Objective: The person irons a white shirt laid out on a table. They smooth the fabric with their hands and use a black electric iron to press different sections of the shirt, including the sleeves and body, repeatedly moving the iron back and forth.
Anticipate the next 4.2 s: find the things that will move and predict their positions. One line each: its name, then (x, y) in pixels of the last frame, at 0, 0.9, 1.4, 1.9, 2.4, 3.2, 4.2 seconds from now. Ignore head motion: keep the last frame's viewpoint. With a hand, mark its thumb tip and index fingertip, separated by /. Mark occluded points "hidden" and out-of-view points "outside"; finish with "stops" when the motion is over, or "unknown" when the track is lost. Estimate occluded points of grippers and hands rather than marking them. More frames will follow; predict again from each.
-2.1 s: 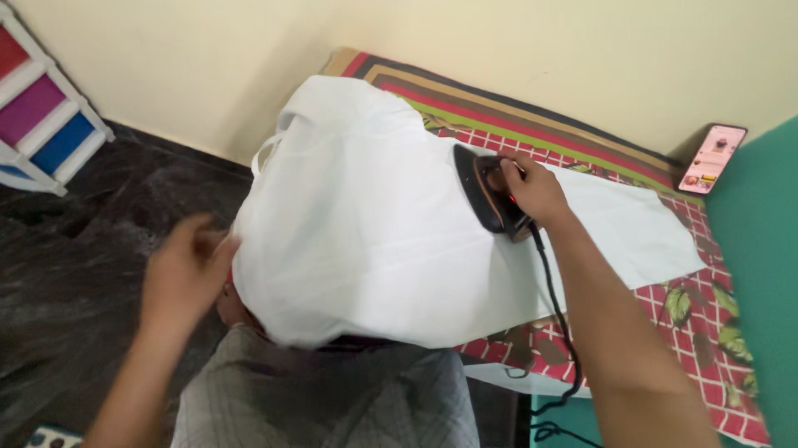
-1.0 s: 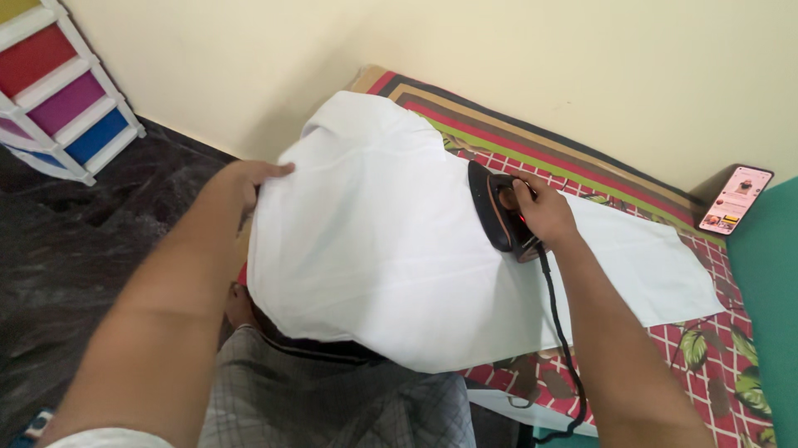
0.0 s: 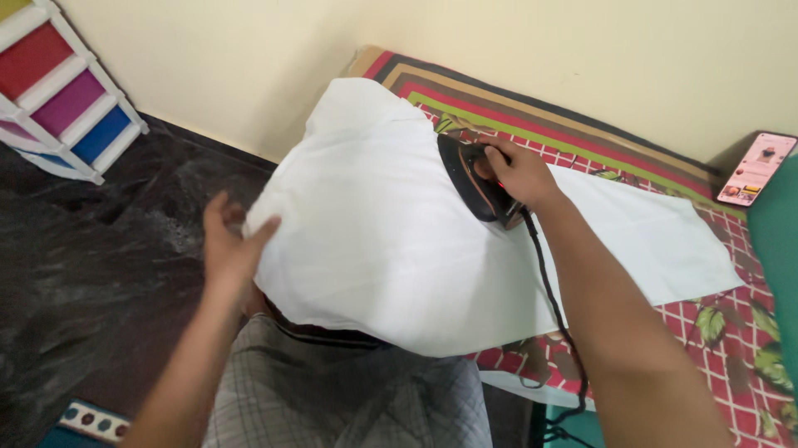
black electric iron: (479, 179) (419, 232) (530, 243) (514, 250) (522, 238) (507, 186) (494, 277)
white garment: (418, 236) (412, 254) (421, 242) (411, 241) (421, 246) (414, 233) (398, 242)
left hand: (274, 222)/(224, 198) (259, 269)/(264, 271) (261, 299)/(267, 318) (242, 300)/(254, 311) (252, 298)/(244, 319) (255, 304)/(256, 297) (264, 332)/(271, 326)
right hand: (489, 151)/(483, 141) (424, 201)/(420, 190) (548, 213)/(547, 200) (533, 225)/(528, 212) (540, 211)/(540, 197) (520, 158)/(519, 149) (513, 256)/(510, 237)

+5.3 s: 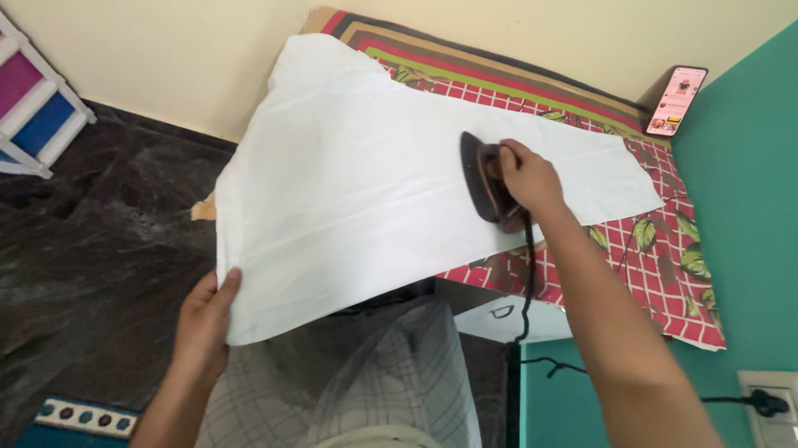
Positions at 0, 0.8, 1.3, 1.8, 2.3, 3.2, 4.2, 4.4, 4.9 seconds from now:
black electric iron: (491, 182) (373, 167) (514, 211) (453, 235) (531, 215) (554, 189) (413, 131) (401, 164) (364, 223)
white garment: (387, 187) (382, 200) (392, 181) (394, 180) (412, 184) (396, 185) (380, 191) (364, 195) (395, 174)
left hand: (235, 273)/(250, 267) (242, 277)/(259, 273) (241, 270)/(257, 268) (231, 266)/(246, 260) (243, 267)/(256, 263) (238, 269)/(253, 264) (253, 290)/(259, 291) (254, 295)/(260, 295) (232, 281)/(243, 278)
right hand: (502, 150)/(501, 142) (371, 137)/(373, 127) (527, 188)/(525, 175) (469, 212)/(462, 196) (556, 191)/(555, 180) (569, 156)/(572, 153) (408, 94)/(412, 89) (399, 134)/(399, 125) (363, 197)/(360, 181)

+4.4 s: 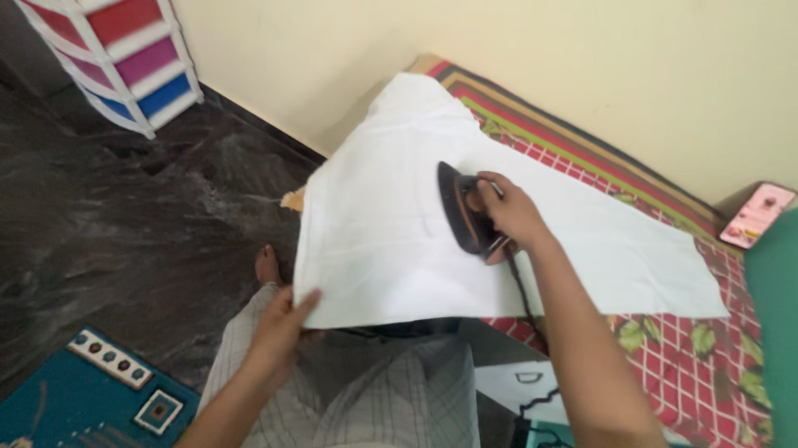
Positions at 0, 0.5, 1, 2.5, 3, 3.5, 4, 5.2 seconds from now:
black electric iron: (470, 212) (425, 256) (575, 289) (680, 365) (748, 426) (748, 426) hidden (746, 434)
white garment: (434, 230) (472, 218) (465, 231) (468, 231) (482, 222) (527, 173) (625, 89) (536, 221)
left hand: (315, 292)/(318, 295) (308, 273)/(316, 273) (319, 281)/(323, 283) (324, 265)/(330, 270) (331, 212)/(339, 217) (413, 26)/(421, 33) outside (435, 207)/(427, 219)
right hand: (480, 184)/(480, 177) (437, 231)/(436, 217) (586, 262)/(598, 277) (716, 359)/(708, 358) (648, 377)/(672, 358) (639, 257)/(640, 244) outside (700, 429)/(718, 418)

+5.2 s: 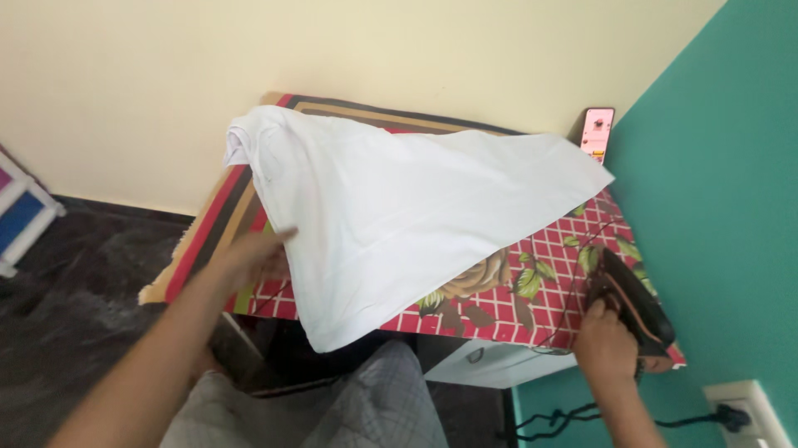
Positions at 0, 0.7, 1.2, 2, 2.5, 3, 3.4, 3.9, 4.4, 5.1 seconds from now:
black electric iron: (631, 311) (519, 225) (469, 227) (399, 198) (371, 197) (331, 196) (318, 217) (449, 223) (392, 269) (364, 297)
white garment: (399, 205) (393, 213) (383, 219) (365, 224) (360, 215) (363, 223) (362, 233) (365, 219) (367, 217) (374, 224)
left hand: (297, 229)/(300, 242) (291, 257)/(284, 263) (307, 338)/(285, 310) (263, 207)/(274, 201) (232, 177)/(240, 167) (301, 283)/(285, 252) (313, 321)/(290, 290) (315, 349)/(312, 340) (312, 345)/(315, 339) (320, 343)/(327, 334)
right hand: (593, 325)/(602, 309) (541, 198)/(539, 197) (474, 203)/(474, 196) (396, 170)/(398, 165) (368, 173)/(370, 166) (323, 165)/(330, 157) (310, 192)/(314, 183) (450, 201)/(453, 192) (395, 249)/(393, 236) (367, 272)/(367, 256)

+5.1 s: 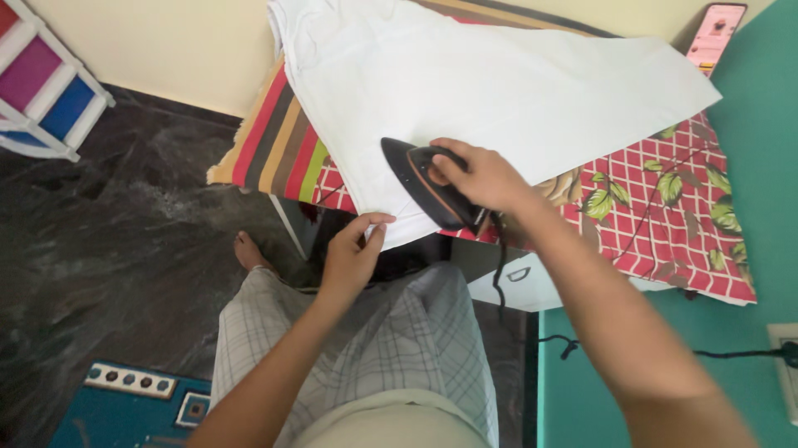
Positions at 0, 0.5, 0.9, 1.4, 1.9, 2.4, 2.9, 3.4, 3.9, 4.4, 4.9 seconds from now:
black electric iron: (431, 185) (515, 162) (549, 145) (526, 133) (483, 84) (409, 82) (476, 166) (617, 179) (689, 201) (690, 205) (606, 134)
white garment: (449, 106) (447, 105) (450, 104) (438, 103) (443, 97) (458, 108) (443, 86) (460, 91) (430, 125) (438, 150) (433, 127)
left hand: (383, 230)/(389, 222) (377, 244)/(388, 241) (376, 248)/(388, 244) (369, 250)/(382, 247) (378, 227)/(385, 221) (385, 220)/(383, 213) (380, 237)/(383, 212) (382, 198)/(388, 183) (368, 267)/(376, 241) (352, 332)/(356, 300) (301, 175)/(265, 146)
right hand: (437, 159)/(435, 144) (522, 137)/(529, 125) (562, 117)/(570, 108) (536, 103)/(542, 97) (488, 50)/(490, 49) (407, 49)/(406, 44) (480, 134)/(481, 122) (639, 140)/(646, 136) (612, 215)/(624, 180) (635, 231)/(650, 204) (648, 98)/(649, 117)

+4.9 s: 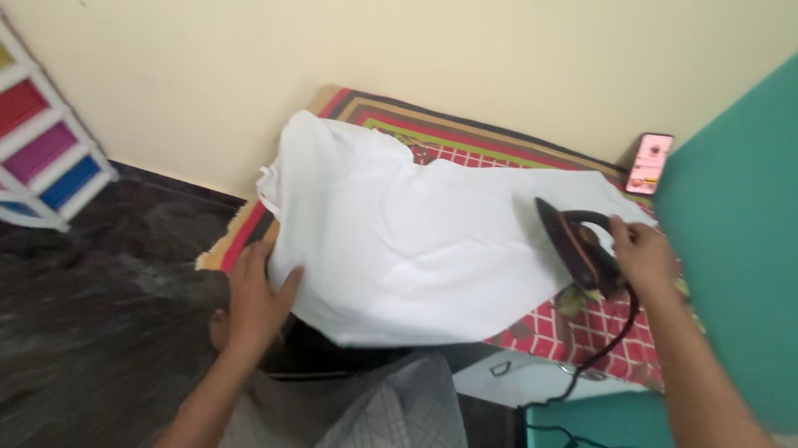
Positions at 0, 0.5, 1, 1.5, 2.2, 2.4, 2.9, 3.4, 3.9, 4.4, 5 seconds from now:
black electric iron: (582, 249) (502, 198) (472, 200) (454, 200) (528, 214) (523, 232) (517, 235) (470, 214) (519, 212) (598, 217) (626, 208)
white garment: (424, 236) (429, 228) (414, 239) (413, 241) (419, 239) (411, 236) (411, 240) (412, 247) (420, 261) (407, 263) (386, 260)
left hand: (298, 274)/(269, 246) (294, 191)/(290, 198) (263, 192)/(268, 191) (272, 193)/(275, 193) (278, 196)/(277, 194) (275, 199)/(277, 199) (283, 265)/(270, 257) (330, 324)/(317, 312) (319, 348)/(321, 353) (329, 366)/(308, 363) (320, 390)/(306, 386)
right hand: (615, 222)/(619, 236) (516, 169)/(509, 174) (484, 173)/(480, 174) (461, 166)/(463, 168) (540, 183)/(543, 185) (535, 204)/(530, 205) (532, 207)/(531, 207) (477, 182)/(473, 187) (531, 187)/(528, 187) (621, 196)/(621, 197) (651, 182)/(653, 188)

